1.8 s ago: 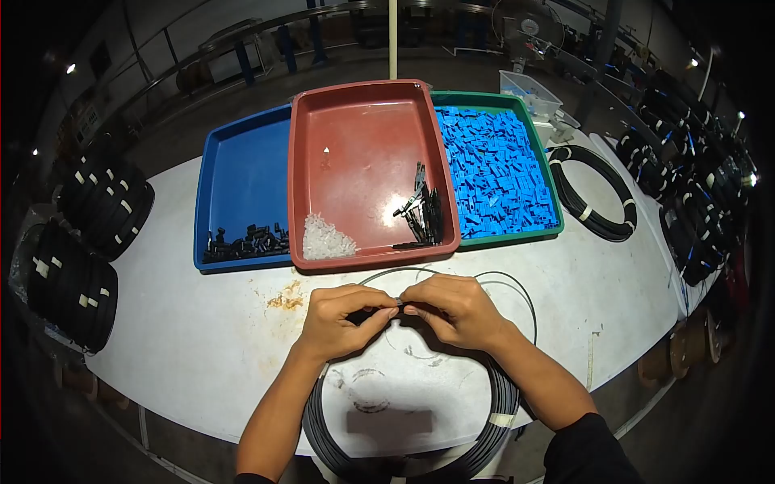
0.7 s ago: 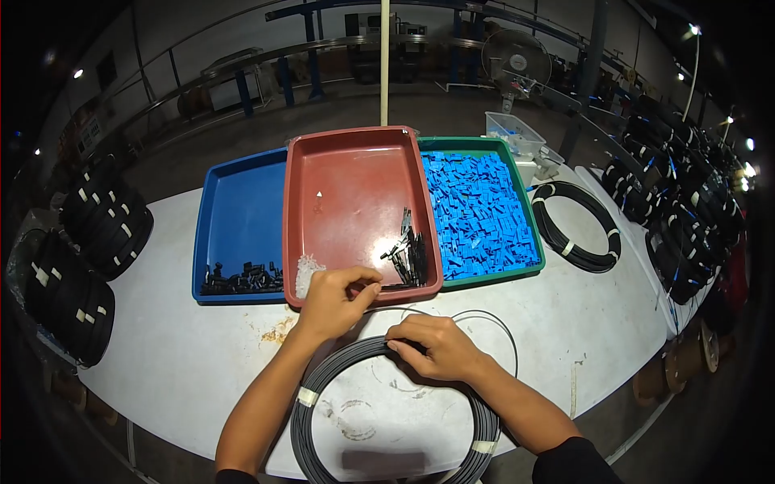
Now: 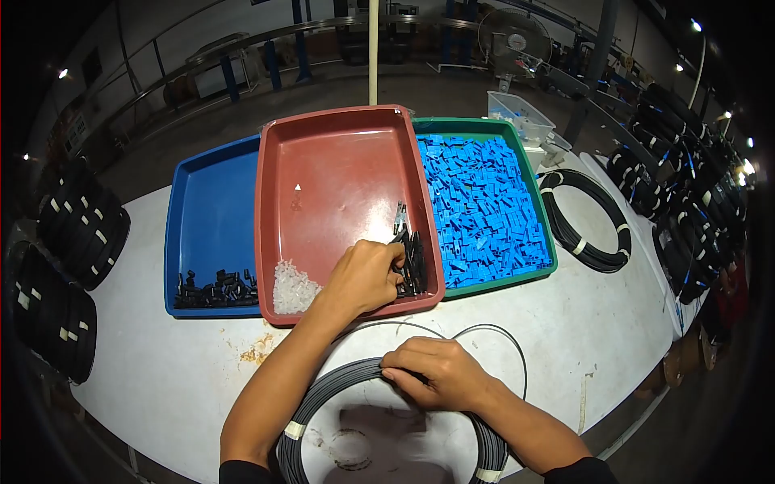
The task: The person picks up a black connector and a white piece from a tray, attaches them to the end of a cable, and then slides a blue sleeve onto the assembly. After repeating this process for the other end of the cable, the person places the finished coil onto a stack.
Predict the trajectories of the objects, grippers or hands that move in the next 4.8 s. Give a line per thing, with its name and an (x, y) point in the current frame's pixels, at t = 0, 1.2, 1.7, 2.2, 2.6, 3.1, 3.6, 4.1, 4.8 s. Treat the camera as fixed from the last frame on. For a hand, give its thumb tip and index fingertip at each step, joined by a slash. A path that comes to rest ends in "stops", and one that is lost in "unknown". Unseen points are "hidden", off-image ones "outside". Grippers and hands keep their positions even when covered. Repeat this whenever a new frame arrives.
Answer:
coil of black cable: (392, 434) (390, 460) stops
black connector: (398, 263) (355, 333) (354, 354) (359, 361) (349, 365) (351, 375) (354, 375) stops
left hand: (398, 278)/(391, 265) (369, 348)/(362, 318) (366, 369)/(365, 344) (367, 372)/(358, 353) (364, 369)/(344, 332) (372, 380)/(354, 340) (370, 382)/(353, 342) (372, 383)/(354, 349) (374, 384)/(354, 358)

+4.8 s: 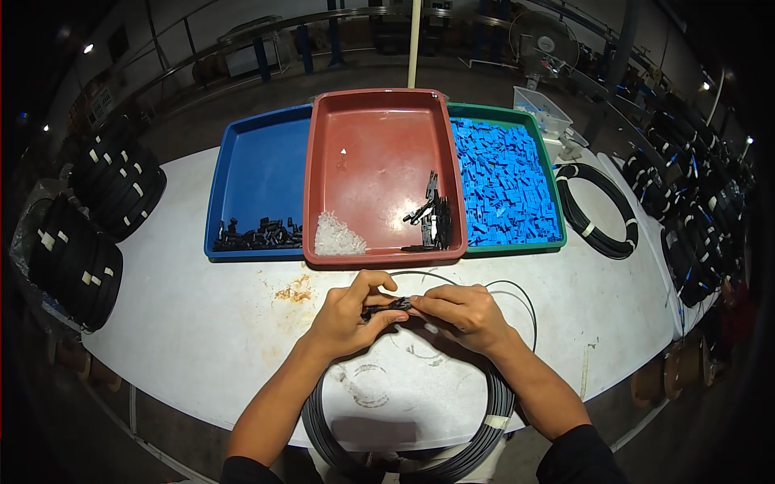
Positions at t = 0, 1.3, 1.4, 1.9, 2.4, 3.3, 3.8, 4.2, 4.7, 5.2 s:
left hand: (403, 314)/(389, 286) (402, 314)/(401, 301) (400, 314)/(399, 302) (399, 313)/(395, 300) (406, 317)/(403, 301) (402, 315)/(401, 303) (403, 313)/(403, 305) (406, 320)/(413, 313) stops
right hand: (416, 317)/(414, 301) (414, 314)/(411, 300) (413, 317)/(411, 302) (426, 313)/(417, 290) (422, 314)/(418, 302) (420, 320)/(423, 308) stops

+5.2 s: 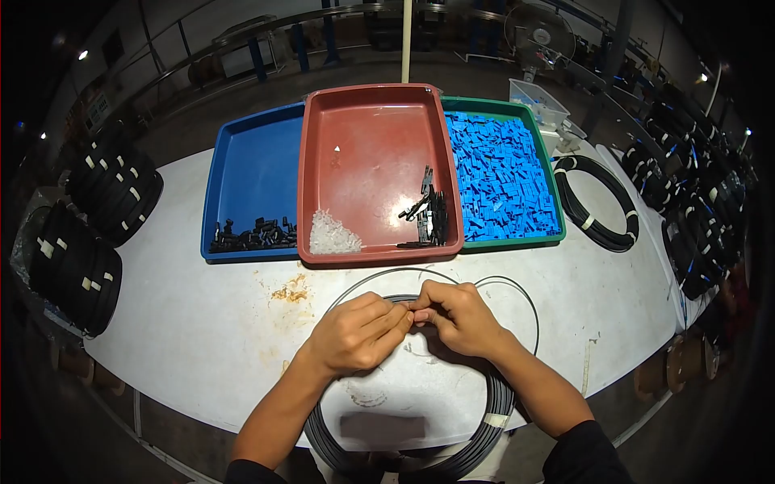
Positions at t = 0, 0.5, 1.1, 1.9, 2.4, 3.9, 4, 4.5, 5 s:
left hand: (403, 324)/(411, 313) (399, 320)/(409, 312) (400, 318)/(406, 313) (399, 322)/(408, 316) (403, 322)/(407, 314) (391, 309)/(366, 271) (392, 309)/(370, 276) (390, 308)/(375, 308) (350, 270)/(349, 262)
right hand: (419, 317)/(422, 307) (422, 317)/(422, 308) (415, 317)/(418, 309) (418, 312)/(420, 304) (416, 315)/(424, 310) (427, 315)/(402, 300) stops

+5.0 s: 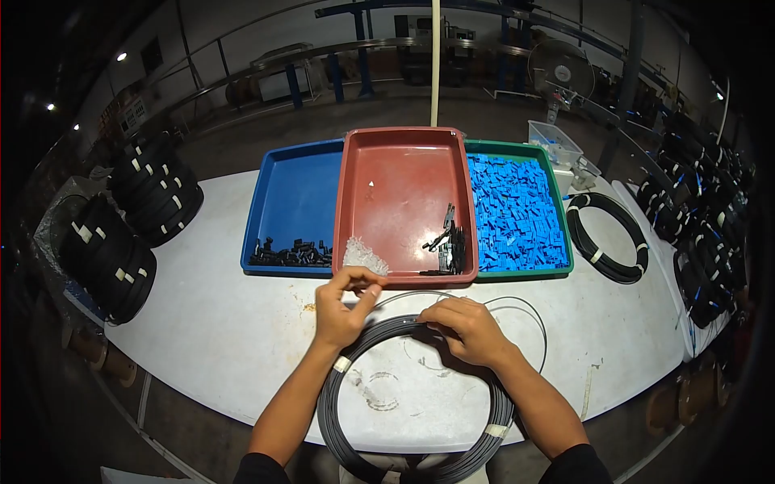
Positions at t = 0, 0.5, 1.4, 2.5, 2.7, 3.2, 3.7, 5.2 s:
coil of black cable: (415, 402) (413, 383) (404, 365) (414, 387) (416, 396) stops
black connector: (420, 321) (416, 321) (415, 325) (418, 321) (422, 315) (427, 303) (425, 304) (423, 321)
small translucent white cap: hidden hidden hidden (378, 255) (400, 281) (412, 302) (412, 304) (409, 323)
left hand: (377, 287)/(377, 280) (347, 236)/(353, 227) (351, 236)/(359, 232) (374, 255)/(370, 251) (395, 285)/(393, 282) (404, 306)/(406, 298) (404, 307)/(407, 299) (405, 323)/(410, 313)
right hand: (438, 330)/(422, 318) (435, 331)/(422, 320) (437, 331)/(421, 320) (435, 330)/(423, 319) (438, 319)/(429, 312) (444, 311)/(437, 301) (442, 313)/(434, 303) (432, 323)/(434, 313)

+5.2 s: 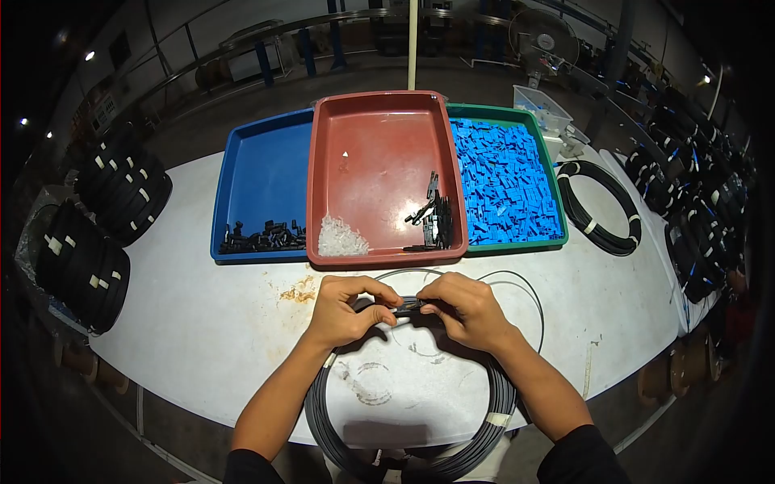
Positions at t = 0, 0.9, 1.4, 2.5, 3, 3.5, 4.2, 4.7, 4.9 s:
coil of black cable: (412, 390) (412, 389) (412, 388) (430, 381) (441, 361) (451, 336) (450, 337) (419, 384) (415, 396)
black connector: (412, 306) (411, 314) (411, 312) (473, 242) (481, 234) (475, 240) (472, 243) (459, 253) (443, 268)
small translucent white cap: (396, 309) (396, 317) (396, 314) (459, 234) (468, 224) (461, 233) (457, 236) (436, 258) (427, 267)
blue connector sleeve: hidden hidden hidden hidden hidden hidden hidden (438, 195) (400, 243)
left hand: (392, 309)/(397, 298) (388, 313)/(396, 313) (388, 310)/(395, 309) (394, 291)/(398, 275) (465, 184)/(474, 177) (489, 166)/(498, 159) (501, 152)/(503, 146) (436, 202)/(434, 191) (400, 252)/(396, 240)
right hand: (422, 308)/(424, 296) (420, 317)/(421, 307) (422, 316)/(424, 306) (481, 251)/(483, 242) (486, 242)/(490, 235) (481, 249)/(486, 241) (478, 251)/(483, 243) (463, 262)/(467, 253) (452, 277)/(454, 268)

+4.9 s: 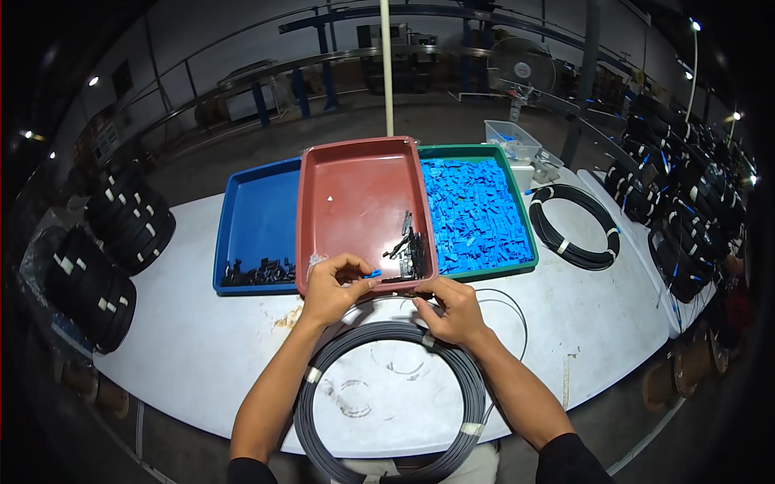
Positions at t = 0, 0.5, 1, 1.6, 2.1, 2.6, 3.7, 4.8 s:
black connector: (411, 294) (390, 321) (391, 322) (391, 320) (383, 318) (379, 322) (378, 320) (386, 311)
small translucent white cap: (396, 294) (376, 322) (378, 321) (376, 321) hidden hidden hidden hidden
blue connector sleeve: (373, 275) (360, 300) (364, 307) (351, 304) (361, 315) (360, 320) (359, 318) (366, 314)
left hand: (373, 282)/(369, 272) (361, 305)/(365, 287) (372, 315)/(368, 300) (366, 307)/(356, 304) (371, 318)/(369, 309) (374, 322)/(373, 314) (373, 322)/(372, 315) (369, 318)/(361, 308)
right hand: (419, 301)/(421, 294) (398, 325)/(399, 315) (398, 327)/(400, 316) (399, 326)/(399, 317) (400, 328)/(391, 314) (397, 335)/(385, 320) (392, 336)/(384, 320) (403, 312)/(405, 304)

